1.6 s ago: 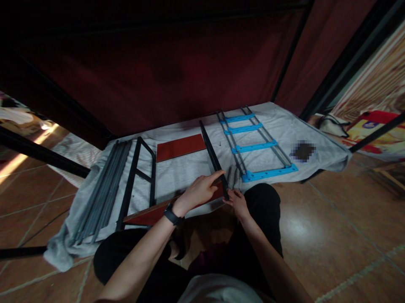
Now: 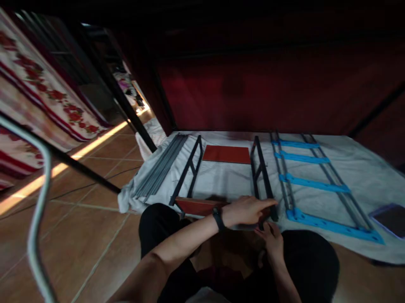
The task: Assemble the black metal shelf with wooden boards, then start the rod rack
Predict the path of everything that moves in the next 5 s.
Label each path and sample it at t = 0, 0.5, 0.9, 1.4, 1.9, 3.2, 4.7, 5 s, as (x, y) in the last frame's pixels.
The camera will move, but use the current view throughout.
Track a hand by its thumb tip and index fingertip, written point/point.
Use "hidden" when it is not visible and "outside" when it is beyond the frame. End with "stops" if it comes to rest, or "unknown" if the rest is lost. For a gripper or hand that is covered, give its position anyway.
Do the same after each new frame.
black metal side frame: (261, 171) (257, 172) (258, 173) (268, 172) (277, 179) (270, 175) (262, 171) (262, 171)
long red-brown wooden board: (214, 208) (220, 210) (220, 210) (220, 210) (222, 209) (215, 207) stops
left hand: (263, 214)/(276, 203) (161, 172)/(165, 170) unknown
right hand: (263, 222)/(264, 223) (263, 225)/(265, 227) (268, 232)/(272, 231) (285, 226)/(276, 217) (305, 228)/(295, 224) (282, 207)/(275, 208) (288, 207)/(278, 210) (283, 209)/(276, 210)

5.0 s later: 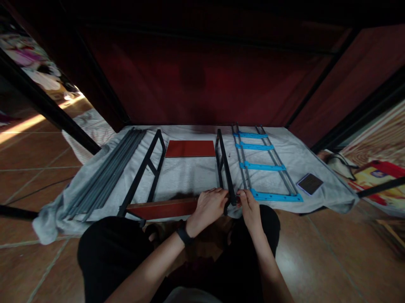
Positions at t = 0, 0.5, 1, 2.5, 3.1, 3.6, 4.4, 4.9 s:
left hand: (226, 199)/(228, 196) (226, 199)/(229, 197) (226, 199)/(229, 196) (226, 199)/(228, 196) (226, 198)/(228, 196) (226, 199)/(229, 196) (226, 199)/(229, 198) (219, 204)/(225, 196)

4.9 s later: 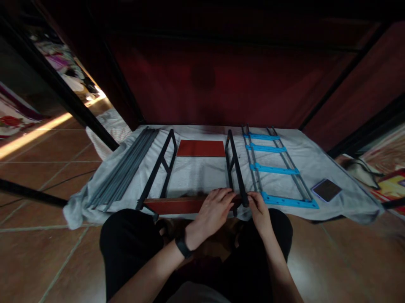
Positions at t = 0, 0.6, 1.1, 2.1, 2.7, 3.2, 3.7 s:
left hand: (231, 204)/(237, 197) (133, 205)/(140, 201) (138, 203)/(141, 202) (137, 203)/(140, 201) (137, 202)/(141, 200) (139, 199)/(142, 198) (137, 201)/(144, 197)

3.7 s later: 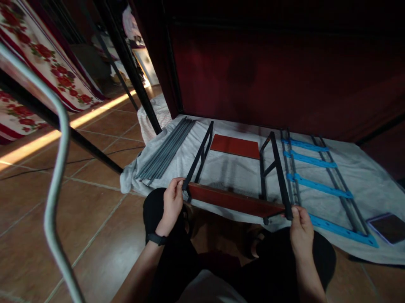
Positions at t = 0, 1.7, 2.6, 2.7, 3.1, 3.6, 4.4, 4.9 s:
black metal side frame: (271, 167) hidden (275, 168) (274, 167) (274, 166) (274, 167) (272, 168) (282, 167)
long red-brown wooden board: (234, 202) (233, 203) (231, 199) (232, 199) (232, 199) (234, 201) (226, 200) (226, 198)
left hand: (182, 183)/(186, 181) (180, 193)/(187, 180) (184, 181)/(184, 179) (184, 181)/(184, 179) (183, 181)/(184, 180) (179, 185)/(181, 183) (188, 196)/(187, 196) (188, 195)/(186, 195)

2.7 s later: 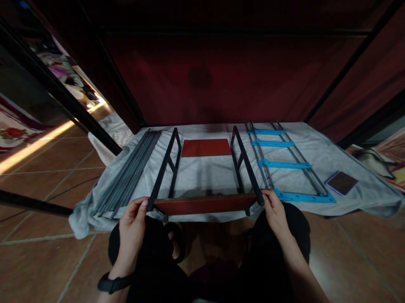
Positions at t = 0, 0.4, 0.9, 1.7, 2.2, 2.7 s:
left hand: (147, 203)/(149, 200) (147, 203)/(149, 201) (143, 208)/(147, 205) (164, 215)/(162, 216) stops

